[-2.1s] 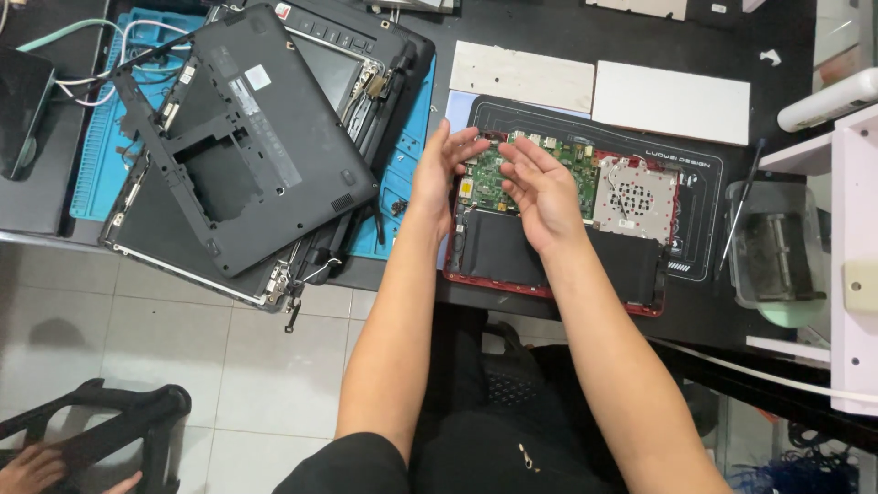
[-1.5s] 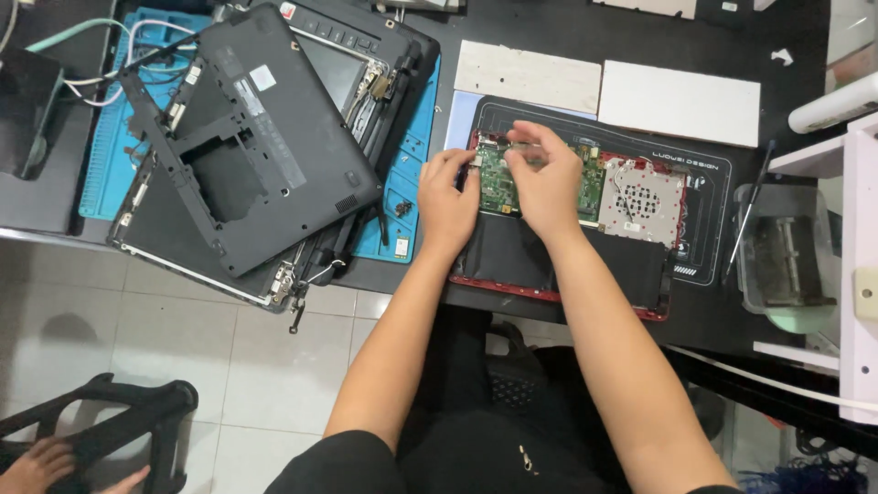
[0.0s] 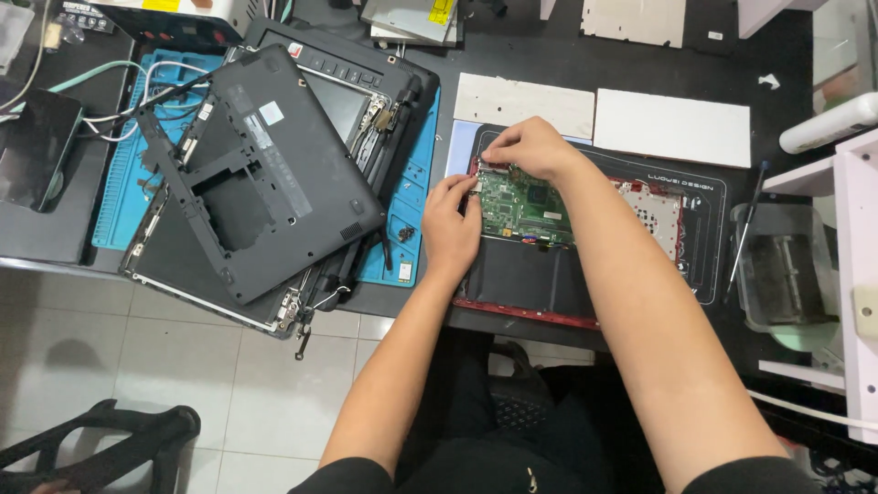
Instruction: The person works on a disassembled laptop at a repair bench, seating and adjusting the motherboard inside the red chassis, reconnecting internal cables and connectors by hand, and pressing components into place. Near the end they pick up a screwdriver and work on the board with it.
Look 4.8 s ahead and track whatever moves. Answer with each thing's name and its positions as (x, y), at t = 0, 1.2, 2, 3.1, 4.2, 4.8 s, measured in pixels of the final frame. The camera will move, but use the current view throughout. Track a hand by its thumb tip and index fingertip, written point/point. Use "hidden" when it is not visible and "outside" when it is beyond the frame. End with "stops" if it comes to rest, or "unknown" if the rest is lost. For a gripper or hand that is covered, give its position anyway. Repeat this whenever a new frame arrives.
right hand: (486, 157)/(488, 156) (479, 168)/(489, 154) (498, 162)/(502, 140) (672, 201)/(675, 197) (661, 203)/(674, 203) (663, 204)/(676, 204)

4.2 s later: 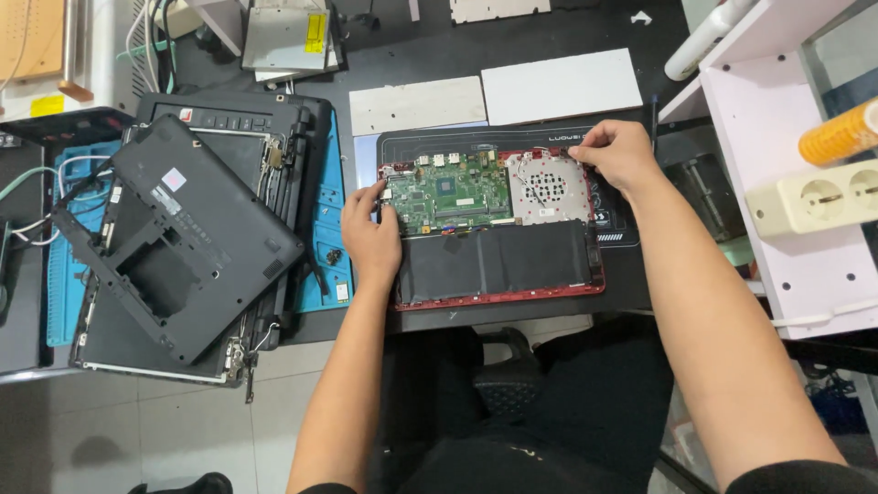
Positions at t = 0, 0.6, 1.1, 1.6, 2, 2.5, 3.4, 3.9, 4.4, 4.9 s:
left hand: (385, 209)/(383, 185) (384, 207)/(381, 184) (395, 206)/(381, 184) (547, 305)/(561, 270) (548, 305)/(556, 271) (548, 305)/(555, 272) (547, 300)/(551, 266) (546, 288)/(552, 267) stops

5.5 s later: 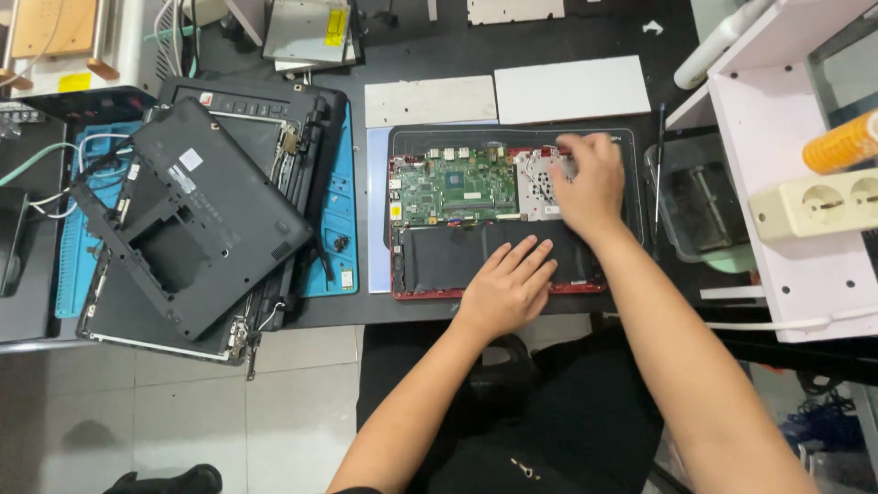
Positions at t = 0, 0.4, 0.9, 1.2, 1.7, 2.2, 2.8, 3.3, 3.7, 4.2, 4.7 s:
left hand: (545, 282)/(551, 261) (545, 284)/(549, 262) (544, 282)/(548, 259) (544, 287)/(546, 261) (543, 286)/(547, 262) (522, 205)/(505, 175) (536, 212)/(525, 199) (541, 220)/(527, 203) (541, 219)/(524, 196) (543, 221)/(526, 196) (544, 223)/(525, 187)
right hand: (554, 168)/(562, 142) (528, 166)/(538, 142) (529, 169)/(534, 148) (522, 213)/(532, 180) (539, 147)/(532, 139) (542, 146)/(535, 139) (541, 155)/(535, 152) (544, 153)/(539, 150) (545, 160)/(536, 151) (541, 166)/(529, 151) (541, 170)/(528, 155)

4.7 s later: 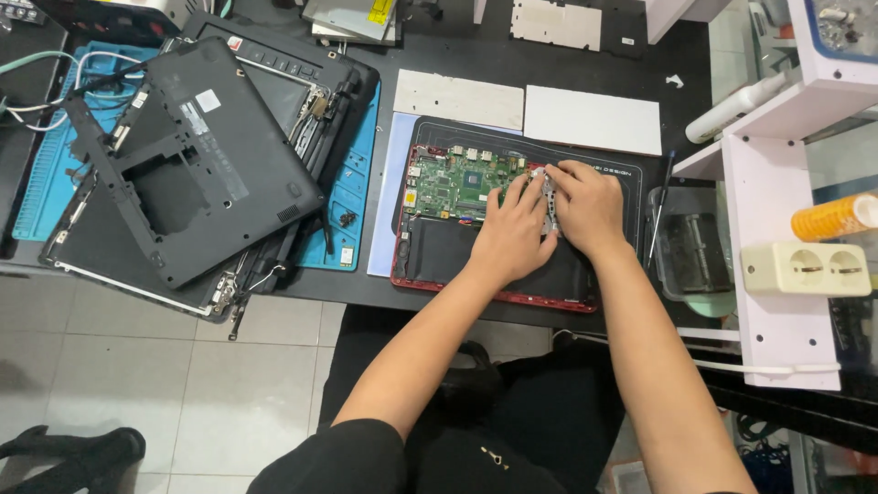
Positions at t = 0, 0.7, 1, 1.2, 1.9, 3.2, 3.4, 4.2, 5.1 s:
left hand: (553, 234)/(541, 198) (554, 230)/(543, 189) (552, 223)/(541, 190) (549, 221)/(545, 189) (437, 265)/(405, 218) (420, 156)/(424, 150) (413, 159)/(429, 149) (411, 140)/(413, 125) (443, 275)/(428, 236)
right hand: (558, 184)/(548, 168) (570, 214)/(568, 183) (581, 256)/(600, 229) (580, 254)/(598, 229) (600, 253)/(609, 231) (593, 244)/(601, 234) (593, 245)/(600, 234) (594, 244)/(601, 235) (633, 258)/(650, 247)

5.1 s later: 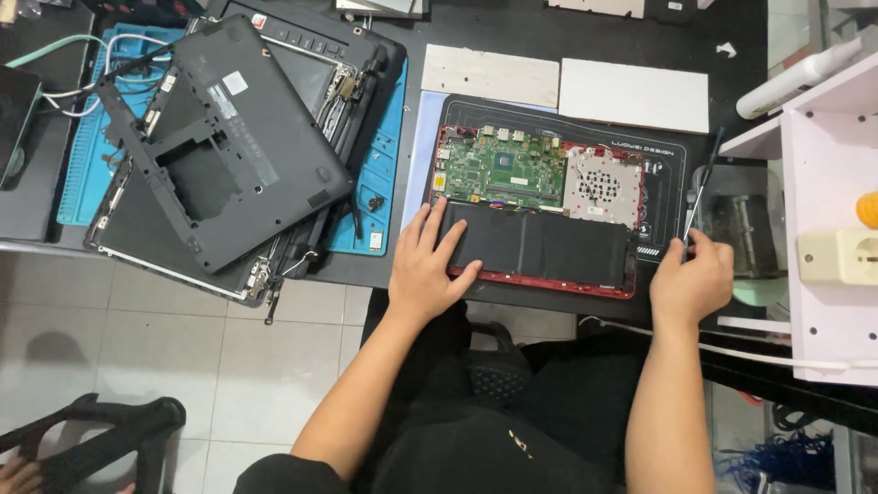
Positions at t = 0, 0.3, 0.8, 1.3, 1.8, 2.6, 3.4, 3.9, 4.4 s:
screwdriver with black handle and blue cap: (702, 189) (705, 185) (696, 186) (641, 232) (617, 294) (609, 304) (584, 301) (410, 177) (411, 171)
small black plastic fragment: (376, 203) (376, 203) (376, 203) (376, 203) (376, 203) hidden hidden (382, 189) (390, 188)
left hand: (476, 262)/(462, 222) (477, 262)/(463, 222) (474, 261)/(459, 221) (518, 283)/(506, 239) (534, 308)/(544, 291) (365, 206)/(368, 199) (378, 202)/(369, 208) (388, 196)/(377, 183) (392, 199)/(391, 182)
right hand: (674, 246)/(693, 234) (689, 243)/(699, 234) (687, 237)/(693, 225) (572, 288)/(573, 283) (584, 295)/(582, 266) (586, 288)/(570, 288) (559, 287)/(550, 283) (402, 190)/(390, 172) (400, 182)/(400, 178)

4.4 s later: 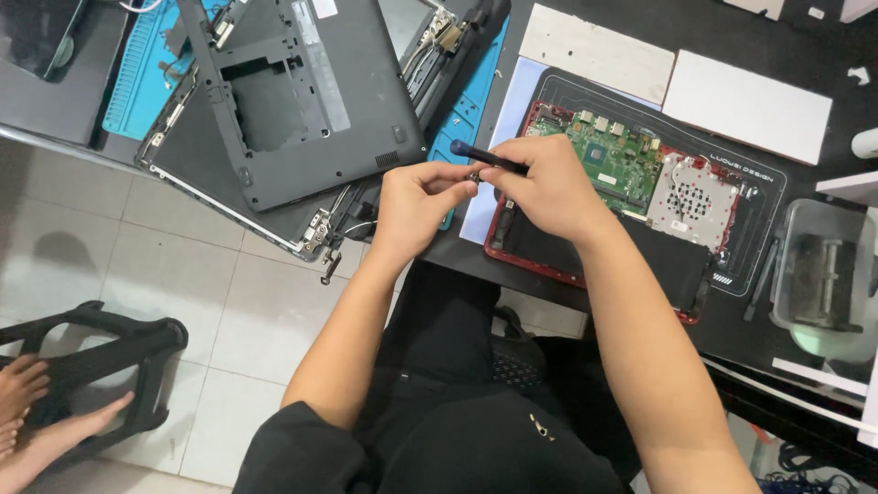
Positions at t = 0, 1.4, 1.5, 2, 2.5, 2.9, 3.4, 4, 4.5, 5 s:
screwdriver with black handle and blue cap: (502, 163) (488, 176) (488, 178) (481, 179) (480, 180) (476, 188) (476, 188) (671, 279) (725, 347) (654, 351)
small black plastic fragment: (473, 176) (474, 168) (474, 168) (474, 170) (472, 170) hidden hidden hidden (462, 192) (462, 192)
left hand: (471, 188)/(474, 169) (474, 186)/(469, 170) (473, 186)/(470, 169) (471, 187)/(470, 172) (466, 187)/(464, 170) (468, 196)/(468, 175) (467, 194)/(467, 177) (454, 191)/(453, 175) (459, 195)/(446, 163) (600, 346)/(618, 338)
right hand: (488, 174)/(488, 169) (492, 185)/(484, 170) (493, 184)/(485, 171) (488, 182)/(487, 173) (487, 187)/(484, 176) (485, 195)/(485, 182) (482, 193)/(487, 180) (619, 276)/(631, 280) (679, 338)/(688, 330) (624, 352)/(626, 348)

